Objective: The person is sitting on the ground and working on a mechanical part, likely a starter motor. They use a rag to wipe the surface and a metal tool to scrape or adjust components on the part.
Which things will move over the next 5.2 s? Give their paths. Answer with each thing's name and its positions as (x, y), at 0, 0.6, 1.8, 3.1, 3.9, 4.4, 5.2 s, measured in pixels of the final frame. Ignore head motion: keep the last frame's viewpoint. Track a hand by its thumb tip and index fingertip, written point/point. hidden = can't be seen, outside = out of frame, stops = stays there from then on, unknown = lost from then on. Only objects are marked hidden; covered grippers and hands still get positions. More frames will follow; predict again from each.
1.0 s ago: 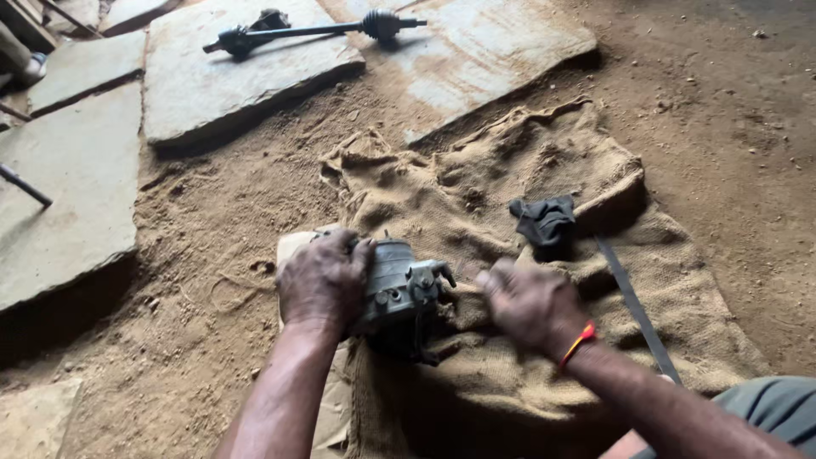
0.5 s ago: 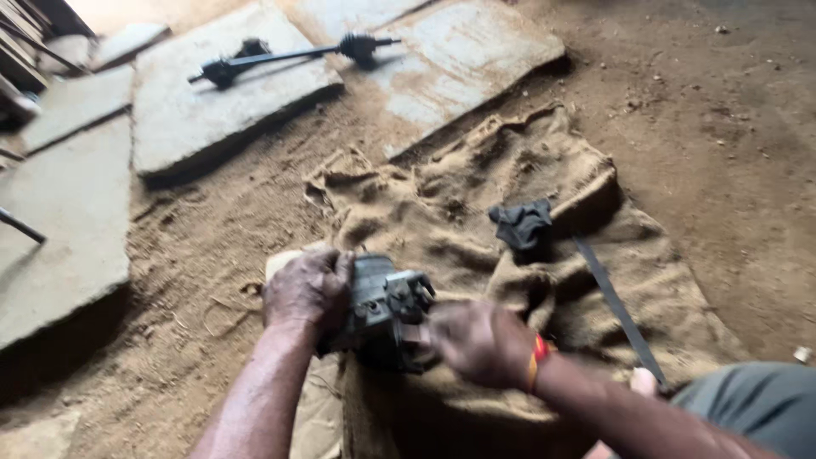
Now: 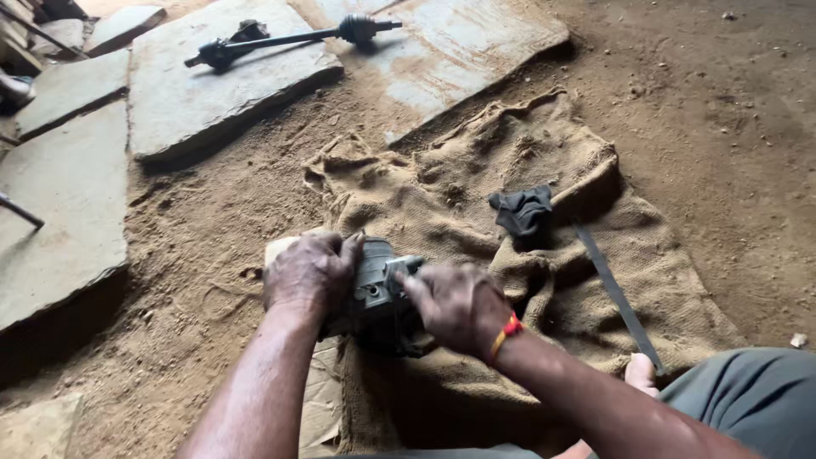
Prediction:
small metal scraping tool: (423, 327) (433, 329) (403, 273) (415, 283) (400, 270) (409, 274) (460, 272)
left hand: (361, 239)/(346, 261) (354, 239)/(344, 255) (357, 235)/(345, 250) (353, 236)/(344, 255) (360, 234)/(347, 250) (350, 237)/(341, 242) (350, 239)/(336, 258)
right hand: (412, 291)/(430, 308) (436, 314)/(451, 330) (422, 280)/(434, 301) (422, 284)/(426, 299) (414, 284)/(425, 298) (404, 274)/(404, 268) (466, 281)/(473, 296)

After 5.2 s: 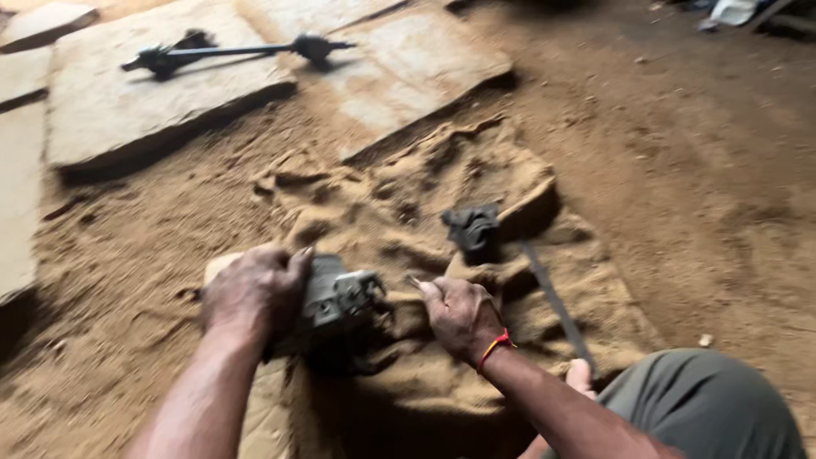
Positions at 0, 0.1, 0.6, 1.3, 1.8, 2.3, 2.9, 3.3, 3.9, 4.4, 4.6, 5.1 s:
grey metal motor housing: (329, 309) (328, 307) (332, 304) (299, 328) (293, 324) (333, 303) (331, 302) (334, 304) (328, 301) (334, 305) (330, 312) (328, 291)
dark grey rag: (472, 229) (472, 229) (466, 226) (293, 296) (318, 291) (371, 236) (355, 250) (429, 277) (357, 248) (349, 345) (339, 304) hidden
small metal scraping tool: (418, 283) (430, 309) (455, 315) stops
left hand: (309, 252)/(294, 271) (309, 253)/(293, 267) (313, 249)/(298, 263) (318, 272)/(298, 265) (310, 259)/(300, 260) (314, 248)/(298, 264) (312, 248)/(303, 262) (314, 251)/(297, 270) (311, 249)/(298, 264) (320, 248)/(309, 258) (325, 249)/(313, 254) (264, 244)/(262, 225)
right hand: (424, 291)/(431, 306) (432, 301)/(442, 287) (474, 246)/(473, 233) (337, 312)/(333, 291) (343, 260)/(342, 260) (397, 253)/(388, 246) (366, 255)/(368, 267) (427, 243)/(427, 260) (369, 322)/(358, 277) (384, 342)/(362, 322) (399, 285)/(391, 268) (406, 312)/(397, 304)

